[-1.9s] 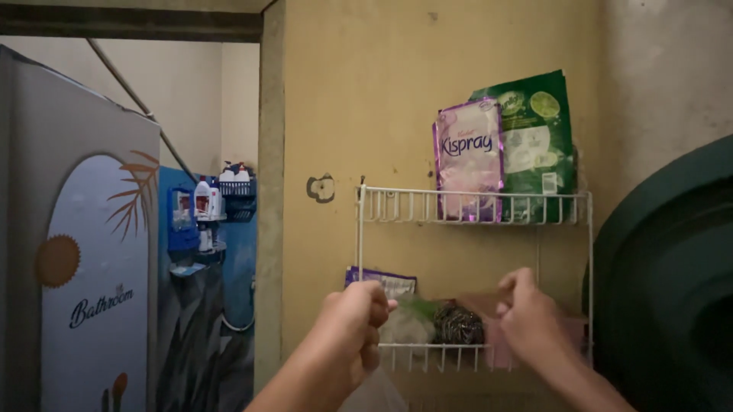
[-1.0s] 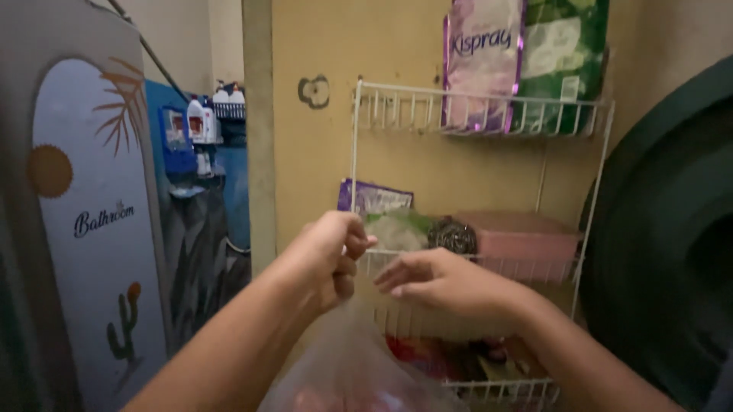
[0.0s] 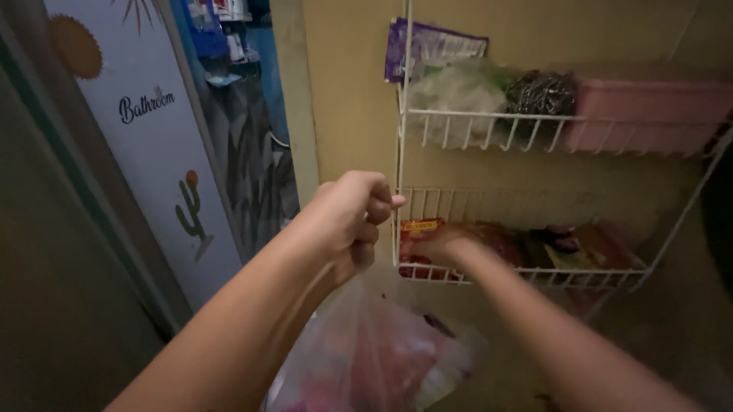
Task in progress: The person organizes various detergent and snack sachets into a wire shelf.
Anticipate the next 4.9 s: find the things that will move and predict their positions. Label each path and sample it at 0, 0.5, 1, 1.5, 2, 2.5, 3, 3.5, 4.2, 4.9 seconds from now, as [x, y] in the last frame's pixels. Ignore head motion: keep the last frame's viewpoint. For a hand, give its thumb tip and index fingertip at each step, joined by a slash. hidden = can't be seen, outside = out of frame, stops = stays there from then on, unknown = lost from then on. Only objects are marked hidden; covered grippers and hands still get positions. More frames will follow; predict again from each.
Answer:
clear plastic bag of sachets: [369, 355] [364, 362] [383, 380] [389, 400] [384, 410] [381, 365] [399, 333] [403, 341] [413, 356] [435, 366]
red detergent sachet: [419, 240] [422, 226] [469, 264] [440, 355] [444, 383] hidden hidden hidden hidden hidden
red detergent sachet: [495, 240] [495, 240] [495, 240] [495, 240] [495, 240] [495, 240] [480, 242] [479, 240] [514, 224] hidden
left hand: [383, 194]/[398, 197] [380, 206]/[395, 208] [393, 215]/[405, 217] [416, 207]/[433, 213] [402, 215]/[418, 221] [402, 197]/[380, 208] [408, 197]/[420, 207] [412, 205]/[425, 210] [421, 209]/[436, 215] [441, 210]/[442, 224]
right hand: [400, 253]/[419, 253] [418, 251]/[424, 237] [486, 282]/[471, 257] [423, 360]/[403, 336] [404, 323]/[393, 328] [486, 245]/[496, 245] [471, 265]/[489, 239] [464, 266]/[476, 251] [484, 241]/[491, 229] [514, 282]/[470, 247]

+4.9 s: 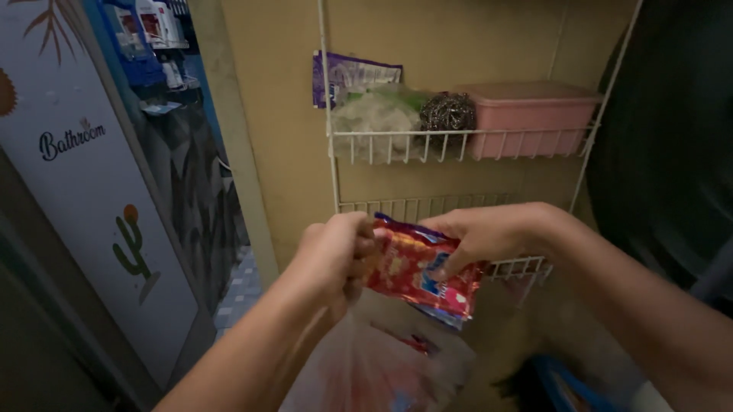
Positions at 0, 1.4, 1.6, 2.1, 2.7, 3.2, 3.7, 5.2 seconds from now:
clear plastic bag of sachets: [372, 366] [340, 405] [341, 410] [327, 370] [324, 349] [338, 361] [333, 374] outside
red detergent sachet: hidden [373, 411] outside hidden hidden hidden hidden hidden
red detergent sachet: [364, 263] [364, 263] [364, 263] [364, 263] [360, 252] [373, 228] [341, 305] hidden
left hand: [367, 225]/[368, 237] [364, 238]/[378, 245] [363, 236]/[373, 244] [328, 223]/[339, 229] [326, 215]/[324, 224] [342, 217]/[348, 225] [339, 223]/[350, 226] outside
right hand: [434, 281]/[399, 255] [356, 372]/[350, 336] [360, 362]/[356, 343] [391, 237]/[392, 239] [363, 281]/[368, 266] [394, 238]/[393, 242] [360, 316]/[368, 321] outside

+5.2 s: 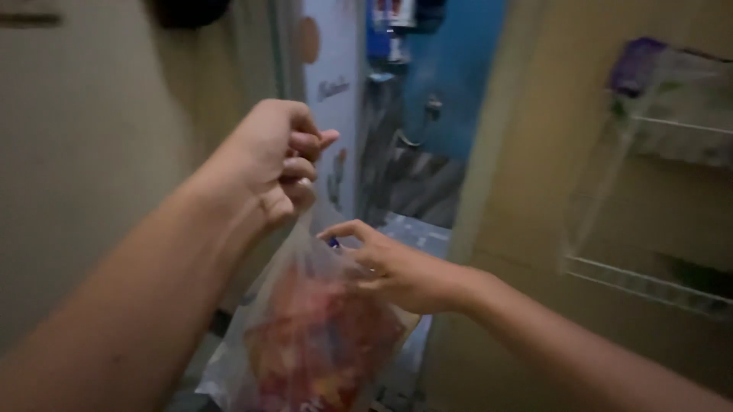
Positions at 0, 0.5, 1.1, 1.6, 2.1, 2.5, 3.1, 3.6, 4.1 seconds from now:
clear plastic bag of sachets: [315, 332] outside outside outside outside outside outside outside outside
left hand: [315, 131]/[328, 133] outside outside outside outside outside outside outside outside
right hand: [342, 293]/[344, 288] [25, 344]/[7, 334] outside outside outside outside [75, 411]/[95, 406] outside/[108, 362] outside

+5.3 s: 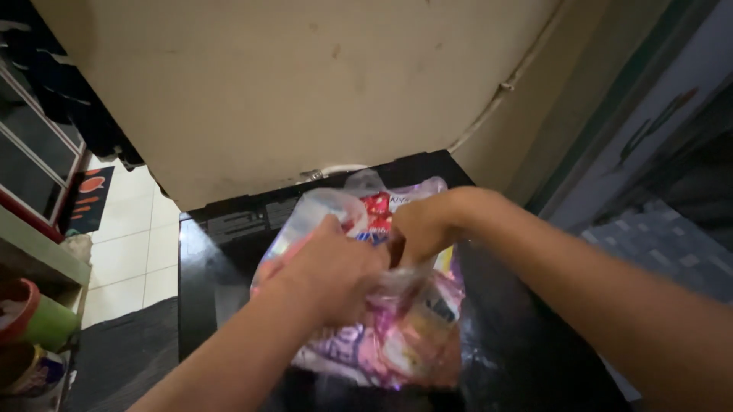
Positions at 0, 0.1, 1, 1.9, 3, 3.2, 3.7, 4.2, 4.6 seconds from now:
clear plastic bag of sachets: [364, 292] [368, 284] [368, 286] [375, 280] [412, 193] [412, 193] hidden hidden hidden
pink Ekonomi detergent pouch: [353, 338] [351, 322] [377, 209] [410, 160] outside outside hidden hidden hidden
left hand: [358, 315]/[362, 286] [354, 293]/[359, 270] [391, 267]/[371, 204] [415, 157]/[392, 160] outside outside unknown
right hand: [410, 274]/[396, 266] [411, 267]/[396, 261] [391, 190]/[382, 189] [431, 181]/[427, 182] outside outside unknown

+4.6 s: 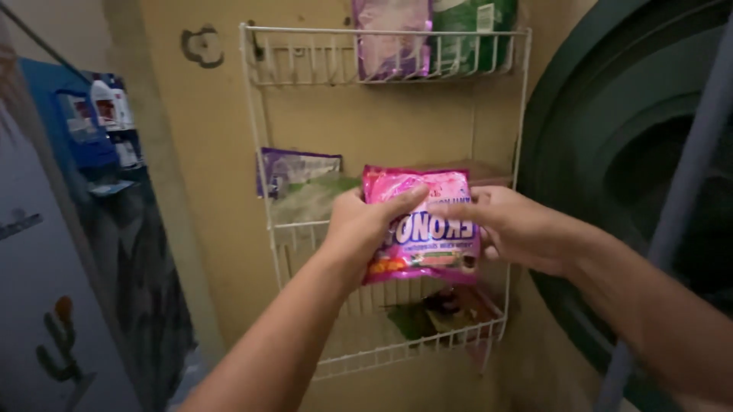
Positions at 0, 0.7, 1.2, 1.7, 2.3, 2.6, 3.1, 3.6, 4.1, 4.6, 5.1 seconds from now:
pink Ekonomi detergent pouch: [420, 225] [443, 165] [431, 173] [430, 178] [431, 178] [431, 177] [437, 169] [440, 162] [447, 159] [452, 158] [457, 164]
left hand: [418, 189]/[408, 199] [413, 154]/[418, 144] [426, 157]/[425, 158] [421, 161]/[419, 168] [422, 164]/[419, 166] [420, 166]/[420, 168] [449, 177]/[426, 159] [441, 171]/[420, 165] [433, 176]/[425, 175] [422, 176]/[433, 169] [421, 182]/[439, 172]
right hand: [437, 198]/[430, 211] [453, 149]/[458, 137] [436, 164]/[436, 156] [437, 170]/[435, 167] [436, 168]/[434, 168] [442, 173]/[437, 165] [445, 159]/[444, 155] [465, 179]/[466, 168] [485, 176]/[449, 146] [503, 175]/[454, 150] [516, 182]/[468, 153]

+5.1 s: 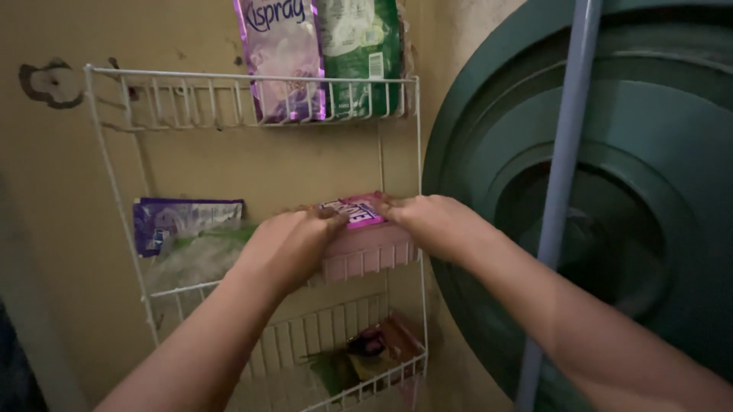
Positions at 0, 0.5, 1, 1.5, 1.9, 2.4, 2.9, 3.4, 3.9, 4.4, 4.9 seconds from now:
left hand: [323, 233]/[342, 219] [324, 216]/[320, 215] [321, 216]/[323, 215] [174, 262]/[173, 268] outside unknown
right hand: [417, 222]/[369, 197] [404, 206]/[380, 196] [391, 211]/[377, 205] [195, 257]/[202, 247] outside unknown

